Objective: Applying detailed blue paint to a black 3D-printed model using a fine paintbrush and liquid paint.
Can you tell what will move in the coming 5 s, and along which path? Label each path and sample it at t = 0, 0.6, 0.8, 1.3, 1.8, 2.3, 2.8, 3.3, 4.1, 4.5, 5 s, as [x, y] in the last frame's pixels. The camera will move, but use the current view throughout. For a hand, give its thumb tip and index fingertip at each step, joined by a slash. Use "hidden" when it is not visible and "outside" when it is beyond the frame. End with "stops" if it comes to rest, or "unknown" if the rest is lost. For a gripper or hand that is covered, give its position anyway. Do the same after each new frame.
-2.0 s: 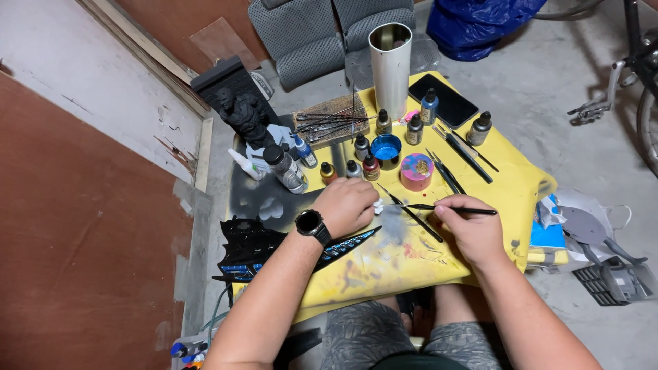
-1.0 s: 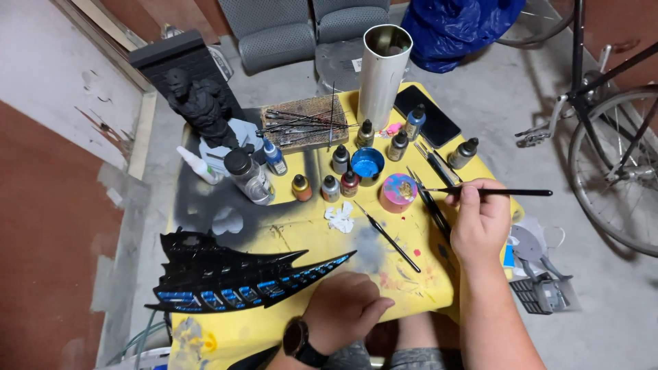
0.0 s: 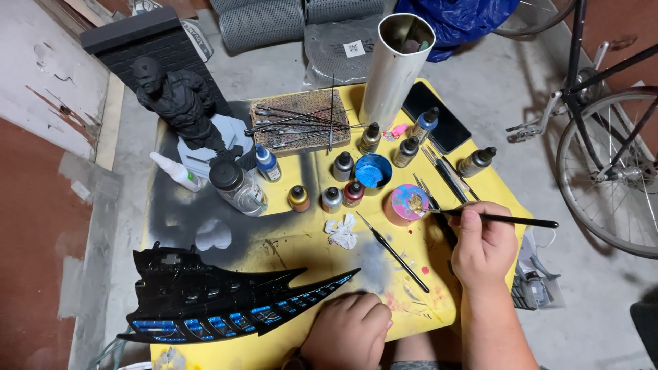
black fine paintbrush: [487, 217] [501, 207] [501, 204] [494, 206] [503, 209] [508, 208] [496, 206] [492, 269] [415, 289] [408, 292] [408, 293]
left hand: [383, 319]/[374, 328] [392, 323]/[377, 328] [395, 326]/[375, 332] [396, 330]/[376, 335] [396, 328]/[375, 333] [397, 329]/[375, 334] [395, 344]/[380, 338] [380, 336]/[382, 336] [369, 363]/[353, 365] stops
right hand: [471, 210]/[468, 214] [502, 200]/[492, 207] [503, 197]/[494, 206] [481, 201]/[479, 205] [491, 202]/[487, 209] [503, 202]/[499, 207] [510, 208]/[504, 206] [468, 261]/[470, 250] [390, 286]/[389, 284] [381, 288]/[380, 287] [382, 287]/[381, 286]

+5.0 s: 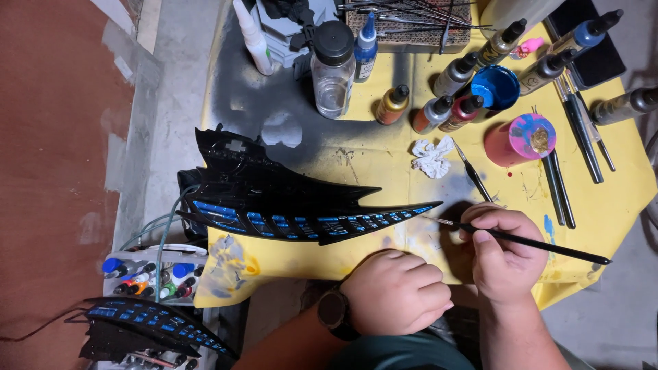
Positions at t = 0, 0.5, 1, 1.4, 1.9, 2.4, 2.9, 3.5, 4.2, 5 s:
black fine paintbrush: [516, 239] [519, 241] [520, 230] [540, 238] [539, 266] [576, 331] outside outside outside outside
black wing-shaped model with blue details: [282, 199] [282, 199] [291, 195] [276, 198] [261, 213] [304, 229] [345, 246] [358, 222] [340, 292] outside
left hand: [451, 299]/[428, 299] [357, 340]/[384, 306] [180, 218]/[197, 203] [168, 223]/[173, 217] [131, 257]/[151, 206] [145, 244]/[172, 210] outside/[293, 238] [432, 339]/[447, 267] outside outside/[496, 359]
right hand: [480, 227]/[479, 226] [487, 236]/[487, 228] [496, 227]/[496, 218] [505, 233]/[505, 223] [512, 260]/[504, 246] [501, 312]/[532, 316] outside [567, 366]/outside [584, 361]/[622, 352] outside/[584, 369]

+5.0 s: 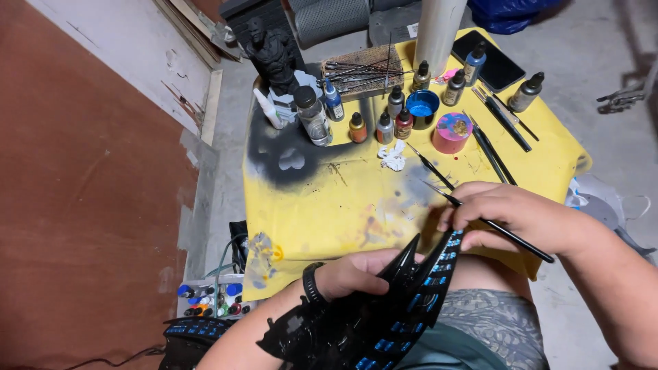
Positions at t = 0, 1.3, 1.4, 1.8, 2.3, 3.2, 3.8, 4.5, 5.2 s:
black fine paintbrush: [490, 223] [495, 232] [499, 236] [498, 250] [486, 263] [480, 266] stops
black wing-shaped model with blue details: [378, 319] [380, 248] [383, 248] [392, 251] [392, 256] stops
left hand: [388, 289]/[427, 263] [364, 239]/[380, 192] [365, 239]/[382, 191] [375, 247]/[392, 202] [377, 252]/[395, 208] stops
right hand: [462, 244]/[456, 237] [445, 219]/[445, 207] [445, 217]/[445, 209] [440, 221]/[443, 217] [434, 231]/[435, 226] [428, 230]/[432, 227] stops

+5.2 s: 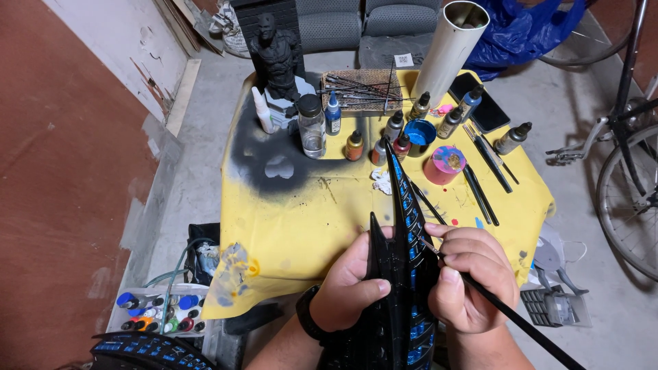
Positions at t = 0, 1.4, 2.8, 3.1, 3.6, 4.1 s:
black fine paintbrush: [504, 307] [506, 308] [527, 306] stops

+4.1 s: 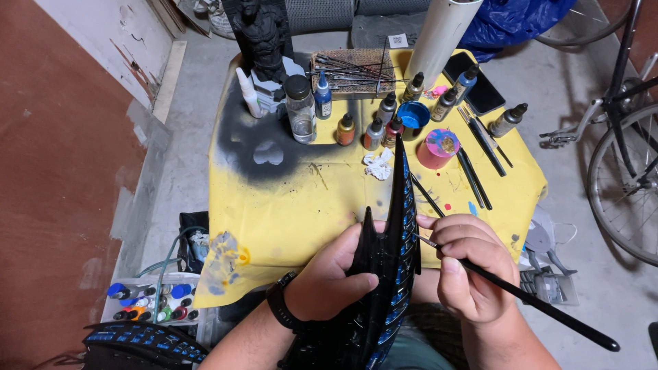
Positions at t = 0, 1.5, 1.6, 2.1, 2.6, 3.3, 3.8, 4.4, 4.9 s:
black fine paintbrush: [516, 292] [513, 291] [511, 289] [511, 290] [509, 290] [508, 290] [510, 290] [506, 289] [517, 275]

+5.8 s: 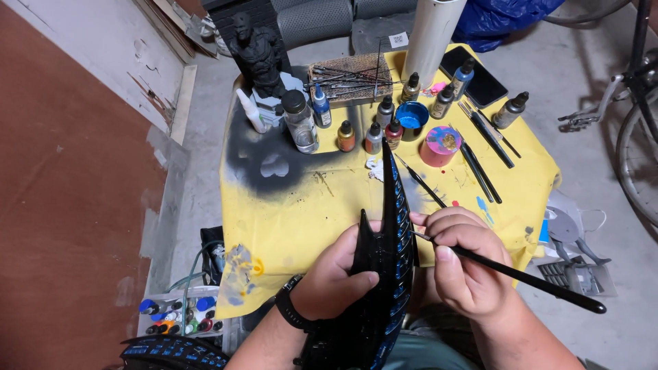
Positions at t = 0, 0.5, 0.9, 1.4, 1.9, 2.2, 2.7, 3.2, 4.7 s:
black fine paintbrush: [508, 271] [500, 273] [493, 274] [490, 274] [492, 273] [489, 274] [494, 274] [493, 275] [523, 256]
right hand: [444, 248]/[437, 243] [437, 247]/[433, 246] [432, 247]/[430, 246] [429, 246]/[430, 245] [431, 246]/[431, 245] [429, 248]/[429, 245] [433, 247]/[431, 247] [430, 247]/[428, 249] [462, 239]/[458, 232]

